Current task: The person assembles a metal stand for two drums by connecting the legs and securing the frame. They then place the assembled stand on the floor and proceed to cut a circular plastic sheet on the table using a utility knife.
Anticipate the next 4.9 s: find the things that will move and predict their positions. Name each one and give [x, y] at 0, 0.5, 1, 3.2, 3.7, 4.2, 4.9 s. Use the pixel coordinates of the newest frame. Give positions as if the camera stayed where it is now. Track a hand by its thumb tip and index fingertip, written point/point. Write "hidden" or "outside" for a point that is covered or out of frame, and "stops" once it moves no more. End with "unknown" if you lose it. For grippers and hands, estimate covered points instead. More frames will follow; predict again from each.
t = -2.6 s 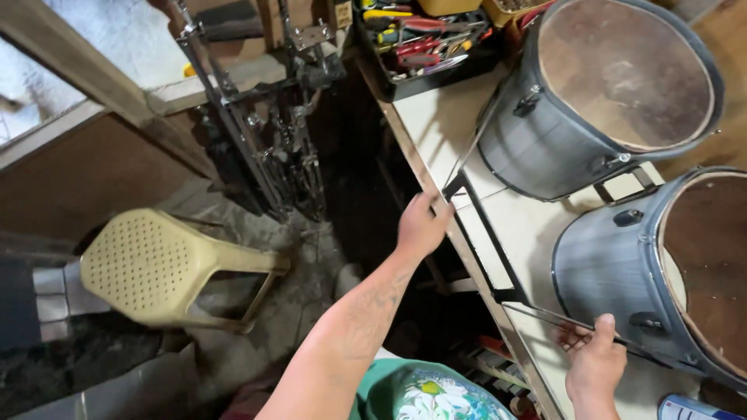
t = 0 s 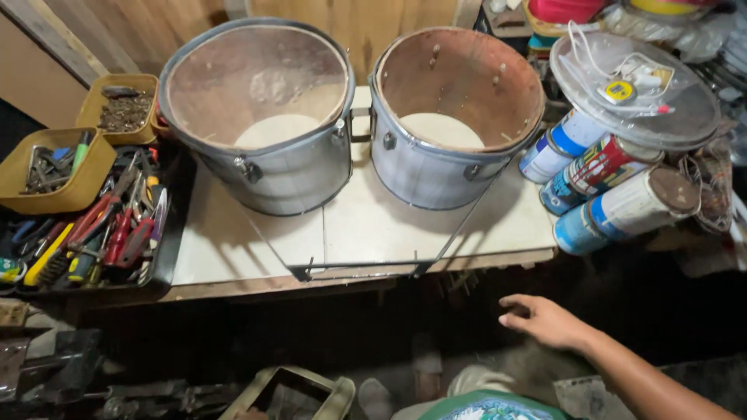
pair of grey drums on a black metal frame: [356, 146] [356, 146] [356, 146] [424, 206] [518, 302] [565, 347] outside
right hand: [503, 320]/[499, 305] [501, 295]/[496, 282] [420, 295]/[432, 265] [441, 309]/[464, 281] outside/[624, 405] outside outside

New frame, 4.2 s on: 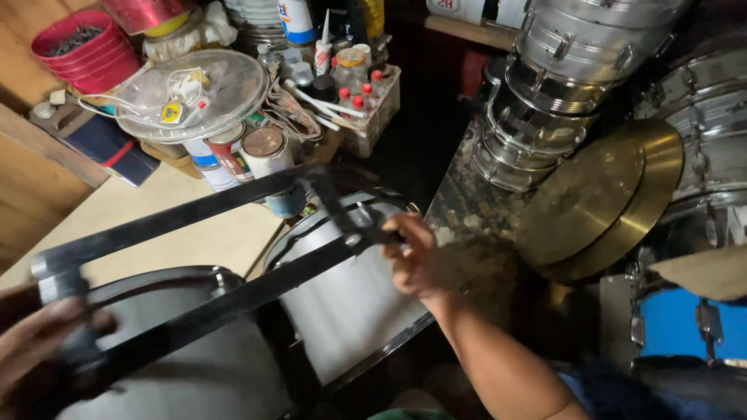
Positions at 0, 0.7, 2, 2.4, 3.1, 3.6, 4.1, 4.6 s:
pair of grey drums on a black metal frame: [257, 321] [379, 265] [478, 242] [492, 240] [491, 253] [455, 253] stops
left hand: [52, 332]/[72, 303] [363, 184]/[361, 201] [486, 209]/[479, 217] [499, 225]/[490, 233] [482, 289]/[477, 287] [273, 363]/[276, 365] [206, 376]/[211, 374] [112, 153]/[83, 171]
right hand: [395, 246]/[388, 230] [484, 186]/[464, 186] [515, 169]/[505, 185] [515, 188]/[515, 202] [533, 208]/[541, 206] [463, 223]/[483, 202] [244, 261]/[240, 246] [235, 112]/[252, 108]

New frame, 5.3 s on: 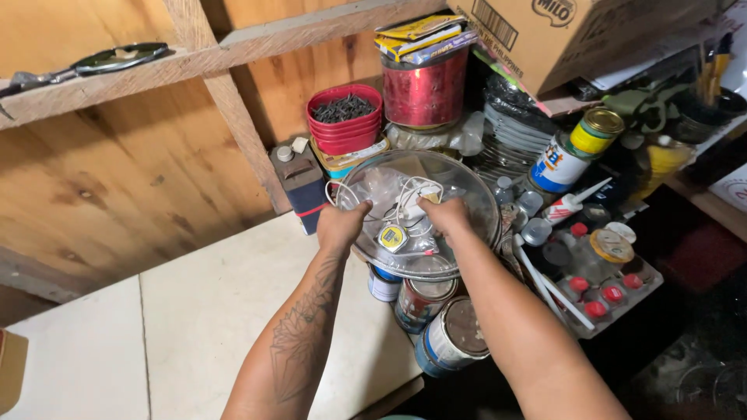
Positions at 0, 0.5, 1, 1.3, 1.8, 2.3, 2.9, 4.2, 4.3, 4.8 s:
bundle of white cord, plastic bag and tape measure: [397, 212] [397, 208] [378, 202] [305, 216] [105, 321] outside outside outside stops
left hand: [373, 205]/[344, 215] [384, 212]/[367, 211] [365, 210]/[357, 209] [299, 232]/[289, 231] [104, 337]/[98, 339] outside outside outside outside [322, 334]/[323, 330]
right hand: [419, 202]/[436, 210] [409, 203]/[429, 199] [387, 195]/[397, 193] [317, 210]/[332, 206] [138, 302]/[157, 286] outside outside [177, 367]/[190, 358] [201, 360]/[212, 351] [395, 324]/[392, 314]

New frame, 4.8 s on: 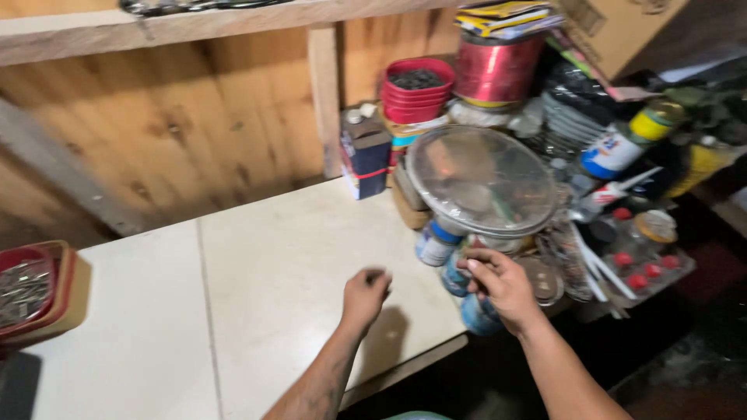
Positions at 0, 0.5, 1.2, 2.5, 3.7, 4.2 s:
clear drumhead with metal rim: [482, 180] [476, 179] [449, 178] [282, 298] [298, 290] [281, 296]
cracked clear drumhead with metal rim: hidden [487, 184] [461, 182] [255, 316] [273, 302] [262, 304]
red-handled screwdriver: hidden hidden hidden hidden outside [154, 362]
left hand: [387, 274]/[385, 273] [446, 196]/[443, 204] [395, 200]/[393, 207] [189, 380]/[185, 372] outside [159, 387]/[154, 388]
right hand: [470, 262]/[464, 257] [562, 323]/[555, 316] [530, 275]/[521, 263] [313, 326]/[335, 309] [328, 316]/[341, 306] [312, 328]/[330, 311]

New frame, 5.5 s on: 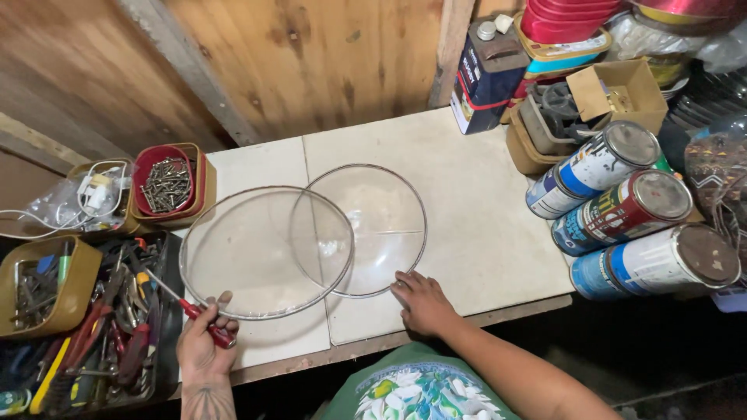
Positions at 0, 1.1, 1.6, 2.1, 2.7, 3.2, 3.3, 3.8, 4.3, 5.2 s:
clear drumhead with metal rim: [267, 252] [269, 281] [277, 278] [263, 261] stops
cracked clear drumhead with metal rim: [360, 230] [401, 227] [410, 224] [424, 233] [407, 249] [397, 222] [390, 221] [395, 235] [397, 227] [408, 228]
red-handled screwdriver: [187, 308] [179, 327] [303, 317] [282, 305] [281, 306] [293, 291] [293, 287] [323, 248] [365, 188] [376, 184]
left hand: [218, 306]/[212, 304] [216, 336]/[214, 338] [313, 347]/[289, 328] [283, 326]/[272, 317] [283, 327]/[271, 318] [297, 311]/[288, 305] [296, 307]/[288, 299] [319, 278]/[313, 259] [365, 213]/[357, 200] [375, 208]/[371, 198]
right hand: [406, 314]/[393, 287] [450, 273]/[462, 256] [474, 251]/[481, 238] [490, 254]/[500, 240] [475, 258]/[480, 251] [456, 253]/[453, 241] [447, 254]/[445, 241] [459, 258]/[467, 244] [433, 279]/[431, 232] [472, 262]/[441, 218]

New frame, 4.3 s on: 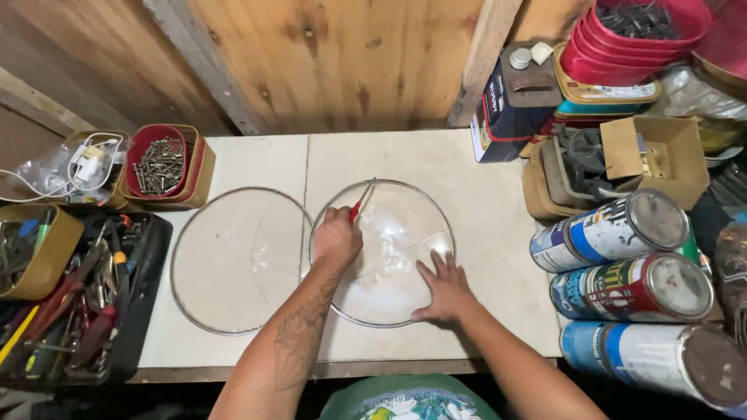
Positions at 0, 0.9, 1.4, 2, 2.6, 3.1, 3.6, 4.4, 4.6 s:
cracked clear drumhead with metal rim: [383, 252] [396, 254] [394, 252] stops
red-handled screwdriver: [360, 203] [371, 201] [367, 200] [372, 194] [377, 188] [380, 186] [379, 186] [375, 190] [374, 191]
left hand: [354, 230]/[349, 213] [364, 226]/[364, 214] [361, 225]/[360, 215] [366, 211]/[365, 209] [373, 199]/[373, 200] [375, 197]/[374, 193] [372, 196]/[373, 190] [367, 206]/[370, 196] [368, 205]/[368, 196]
right hand: [409, 315]/[418, 263] [455, 303]/[433, 248] stops

